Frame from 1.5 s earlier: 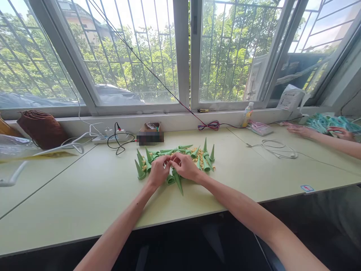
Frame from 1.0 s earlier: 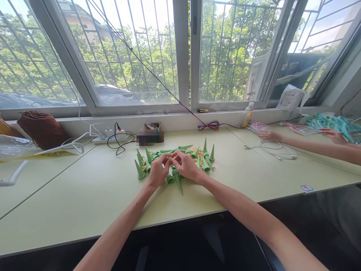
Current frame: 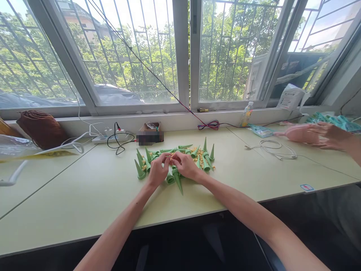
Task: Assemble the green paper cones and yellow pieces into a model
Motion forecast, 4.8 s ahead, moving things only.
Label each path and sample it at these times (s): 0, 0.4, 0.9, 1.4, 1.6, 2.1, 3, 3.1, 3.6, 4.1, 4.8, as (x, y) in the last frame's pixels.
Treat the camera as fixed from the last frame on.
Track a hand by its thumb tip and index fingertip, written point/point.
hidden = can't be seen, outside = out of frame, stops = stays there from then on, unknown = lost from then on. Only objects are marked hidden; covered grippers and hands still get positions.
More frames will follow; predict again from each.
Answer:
small yellow piece: (171, 157) (174, 156) (172, 157) (172, 158) (171, 160) (170, 160) (170, 159) (170, 159) (171, 158) (176, 154) (178, 151)
left hand: (171, 157)/(173, 157) (169, 156)/(170, 158) (173, 162)/(172, 159) (172, 163)/(173, 161) (172, 163)/(174, 161) (173, 163)/(175, 161) (173, 163)/(175, 161) (173, 163)/(175, 161) (172, 164)/(173, 168) (177, 163)/(173, 167) (178, 167)/(176, 169)
right hand: (173, 160)/(172, 163) (175, 156)/(174, 159) (174, 157)/(174, 159) (173, 160)/(173, 161) (172, 162)/(172, 164) (171, 162)/(172, 164) (172, 161)/(172, 164) (172, 161)/(172, 163) (173, 158)/(173, 160) (177, 153)/(176, 156) (179, 151)/(177, 153)

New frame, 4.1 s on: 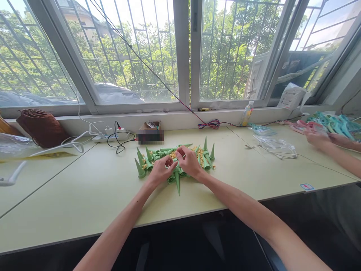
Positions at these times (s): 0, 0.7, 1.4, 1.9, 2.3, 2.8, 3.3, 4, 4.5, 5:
green paper cone: (174, 164) (176, 165) (172, 155) (168, 150) stops
left hand: (177, 162)/(174, 166) (178, 166)/(176, 168) (173, 159)/(170, 160) (171, 155)/(166, 154) (173, 157)/(170, 152) (173, 156)/(171, 154) (174, 157)/(172, 155) stops
right hand: (177, 152)/(176, 155) (179, 151)/(177, 152) (181, 148)/(180, 151) (178, 152)/(178, 156) (176, 153)/(175, 154) (175, 154)/(174, 154) (175, 154)/(175, 157) (175, 155)/(174, 157) (175, 154)/(175, 158) (174, 151)/(178, 162)

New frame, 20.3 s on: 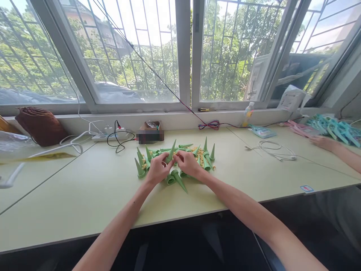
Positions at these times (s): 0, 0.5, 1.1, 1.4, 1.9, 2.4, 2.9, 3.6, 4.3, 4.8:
green paper cone: (171, 152) (172, 152) (172, 152) (171, 152) (171, 152) (170, 150) (170, 150) (171, 160) (168, 162) (167, 155)
left hand: (175, 160)/(172, 161) (175, 160)/(172, 161) (176, 160)/(172, 161) (175, 160)/(172, 160) (176, 159)/(174, 157) (175, 158)/(173, 155) (175, 158)/(174, 154) (176, 161)/(176, 158) (172, 162)/(170, 165) (169, 158)/(168, 159)

